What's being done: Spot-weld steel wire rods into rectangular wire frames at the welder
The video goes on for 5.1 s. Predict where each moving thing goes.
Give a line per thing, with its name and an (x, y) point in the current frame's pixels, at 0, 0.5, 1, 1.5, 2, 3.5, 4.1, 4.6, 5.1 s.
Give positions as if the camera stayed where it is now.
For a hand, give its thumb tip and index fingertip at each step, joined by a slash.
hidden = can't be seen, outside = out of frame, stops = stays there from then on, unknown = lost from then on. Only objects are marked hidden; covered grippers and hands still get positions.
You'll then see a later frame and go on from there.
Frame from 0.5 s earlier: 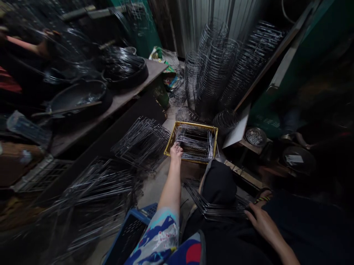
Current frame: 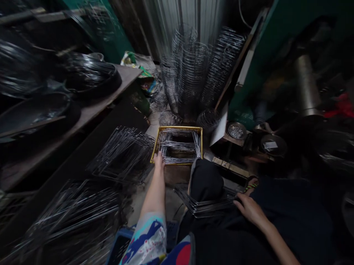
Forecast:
rectangular wire frame: hidden hidden hidden hidden (214, 200) (232, 177) (235, 174) (231, 168) (281, 201)
left hand: (160, 150)/(160, 149) (163, 155)/(160, 154) (161, 161)/(159, 161) (160, 154)/(157, 155) (193, 185)/(191, 184) (221, 156)/(216, 157) (221, 152)/(216, 155) (211, 167)/(209, 167) (231, 188)/(236, 181)
right hand: (235, 201)/(235, 201) (237, 202)/(238, 204) (237, 201)/(238, 202) (237, 200)/(238, 202) (237, 199)/(238, 200) (339, 213)/(347, 219) (347, 216)/(349, 217) unknown

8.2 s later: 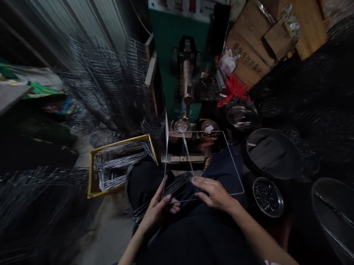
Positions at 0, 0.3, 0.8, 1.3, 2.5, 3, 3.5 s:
rectangular wire frame: (201, 163) (195, 162) (194, 159) (193, 155) (194, 152) (186, 113) (181, 101)
straight steel wire rod: (188, 156) (212, 156) (193, 156) (193, 153) (193, 148) (186, 113) (181, 101)
left hand: (171, 195)/(164, 181) (168, 193)/(160, 180) (164, 196)/(155, 181) (163, 194)/(155, 178) (165, 190)/(154, 176) (163, 138)/(156, 127) (160, 120)/(154, 112)
right hand: (200, 194)/(192, 182) (209, 184)/(205, 172) (201, 197)/(193, 183) (201, 194)/(193, 181) (202, 190)/(193, 177) (193, 140)/(193, 127) (191, 121)/(192, 111)

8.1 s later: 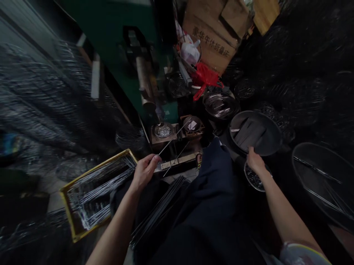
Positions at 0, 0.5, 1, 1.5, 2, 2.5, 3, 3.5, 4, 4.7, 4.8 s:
rectangular wire frame: (174, 151) (163, 145) (155, 140) (152, 137) (151, 134) (152, 133) (156, 138) (155, 134) (158, 137) (82, 198) (94, 202)
straight steel wire rod: (176, 158) (160, 154) (153, 149) (151, 147) (150, 146) (150, 143) (156, 151) (150, 147) (155, 141) hidden hidden
left hand: (158, 158)/(161, 161) (147, 156)/(151, 161) (144, 155)/(150, 160) (142, 152)/(148, 156) (140, 148)/(147, 153) (142, 147)/(146, 154) (140, 144)/(145, 150) (141, 136)/(145, 143) (141, 148)/(142, 154) (23, 235)/(43, 228) (43, 227)/(55, 224)
right hand: (247, 157)/(247, 151) (170, 138)/(173, 141) (158, 136)/(163, 140) (156, 132)/(161, 135) (155, 130)/(160, 133) (156, 128)/(161, 133) (159, 128)/(163, 132) (159, 124)/(165, 128) (169, 175)/(174, 176) (173, 200)/(174, 199) (174, 199)/(175, 197)

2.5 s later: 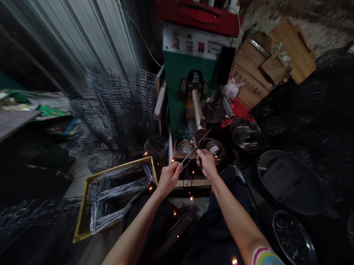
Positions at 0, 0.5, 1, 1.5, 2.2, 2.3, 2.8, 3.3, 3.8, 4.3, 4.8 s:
rectangular wire frame: (192, 154) (195, 159) (195, 155) (198, 159) (110, 196) (117, 204) hidden hidden hidden hidden hidden
straight steel wire rod: (189, 163) (192, 171) (187, 167) (195, 162) hidden hidden hidden hidden hidden hidden hidden
rectangular wire frame: hidden hidden hidden hidden hidden hidden (176, 245) (188, 205) hidden hidden hidden
left hand: (182, 165)/(182, 172) (181, 161)/(182, 168) (184, 154)/(183, 161) (181, 165)/(180, 171) (61, 218)/(74, 217) (74, 216)/(82, 216) outside (163, 207)/(157, 210) (175, 182)/(172, 187) (178, 178)/(180, 179) (156, 188)/(157, 188)
right hand: (197, 150)/(199, 155) (199, 150)/(200, 155) (201, 147)/(203, 151) (197, 201)/(201, 205) (190, 233)/(190, 233) (191, 232)/(192, 230) (199, 220)/(197, 218) (241, 196)/(238, 194) (270, 182)/(268, 182) (264, 181)/(267, 184) (266, 185)/(267, 186)

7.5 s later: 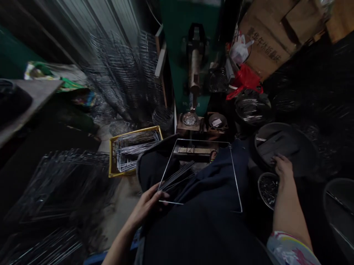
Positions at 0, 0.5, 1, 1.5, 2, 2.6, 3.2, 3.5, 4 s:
rectangular wire frame: (202, 174) (190, 166) (197, 156) (197, 151) (198, 144) (198, 141) (189, 93) stops
straight steel wire rod: hidden (260, 148) (197, 149) (196, 145) (197, 138) (198, 137) (189, 91) stops
left hand: (164, 192)/(165, 182) (158, 201)/(153, 185) (169, 186)/(164, 171) (166, 182)/(161, 167) (168, 175)/(162, 161) (169, 172)/(163, 158) (169, 113)/(163, 104) (167, 110)/(162, 102) (166, 111)/(162, 103)
right hand: (272, 157)/(274, 155) (266, 163)/(269, 153) (204, 186)/(198, 168) (203, 187)/(197, 168) (205, 179)/(198, 161) (204, 173)/(198, 157) (199, 114)/(201, 105) (197, 110)/(199, 101) (210, 100)/(215, 96)

